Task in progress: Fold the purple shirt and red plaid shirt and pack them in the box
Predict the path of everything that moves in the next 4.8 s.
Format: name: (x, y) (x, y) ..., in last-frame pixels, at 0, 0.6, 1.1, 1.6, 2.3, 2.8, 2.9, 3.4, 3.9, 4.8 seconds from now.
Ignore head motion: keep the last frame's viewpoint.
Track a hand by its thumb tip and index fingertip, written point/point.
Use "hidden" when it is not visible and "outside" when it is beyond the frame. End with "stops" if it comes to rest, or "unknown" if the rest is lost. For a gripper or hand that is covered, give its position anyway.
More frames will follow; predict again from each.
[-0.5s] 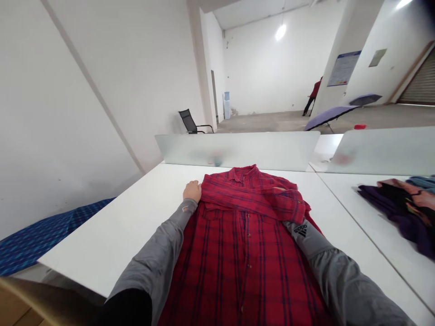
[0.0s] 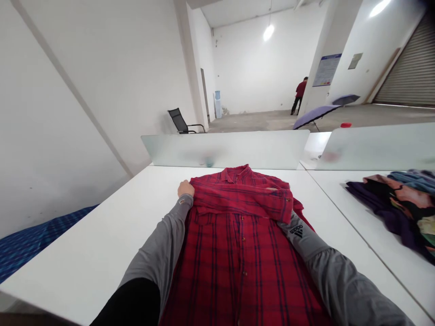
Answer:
red plaid shirt: (241, 239) (241, 240) (240, 244) (238, 272) (238, 272) (238, 272) (238, 272) (238, 272) (238, 272) (241, 302)
left hand: (190, 184)/(191, 185) (210, 200)/(208, 188) (209, 200)/(209, 190) (229, 249)/(232, 240) outside/(261, 322) outside outside outside outside outside

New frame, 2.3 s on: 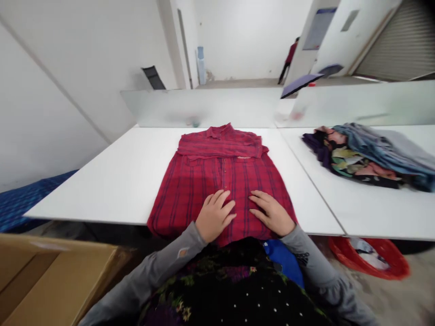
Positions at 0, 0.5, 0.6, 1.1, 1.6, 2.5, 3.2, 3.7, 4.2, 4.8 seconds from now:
red plaid shirt: (223, 183) (223, 183) (223, 183) (223, 183) (223, 183) (223, 194) (224, 157) (221, 152) (222, 174) (225, 182)
left hand: (232, 212)/(234, 202) (221, 226)/(240, 211) (220, 226)/(240, 211) (220, 225)/(237, 211) (148, 238)/(143, 234) (155, 237)/(152, 224) (165, 129)/(166, 131) (194, 170)/(198, 158) (180, 189)/(194, 182) (208, 159)/(206, 151)

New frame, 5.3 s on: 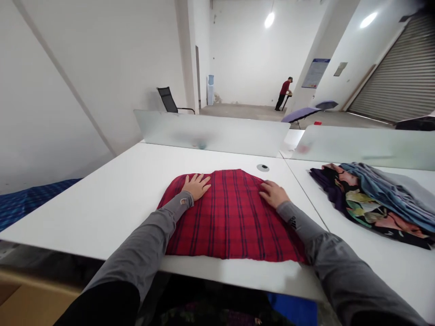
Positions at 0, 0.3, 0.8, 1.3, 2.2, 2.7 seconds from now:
red plaid shirt: (231, 215) (231, 215) (199, 212) (191, 209) (180, 222) (172, 224)
left hand: (209, 185)/(209, 177) (232, 215)/(230, 198) (234, 284)/(229, 242) (215, 285)/(212, 256) (118, 268)/(132, 254) (123, 251)/(129, 237)
right hand: (263, 193)/(261, 187) (286, 216)/(285, 217) (221, 194)/(221, 181) (180, 211)/(179, 200) unknown

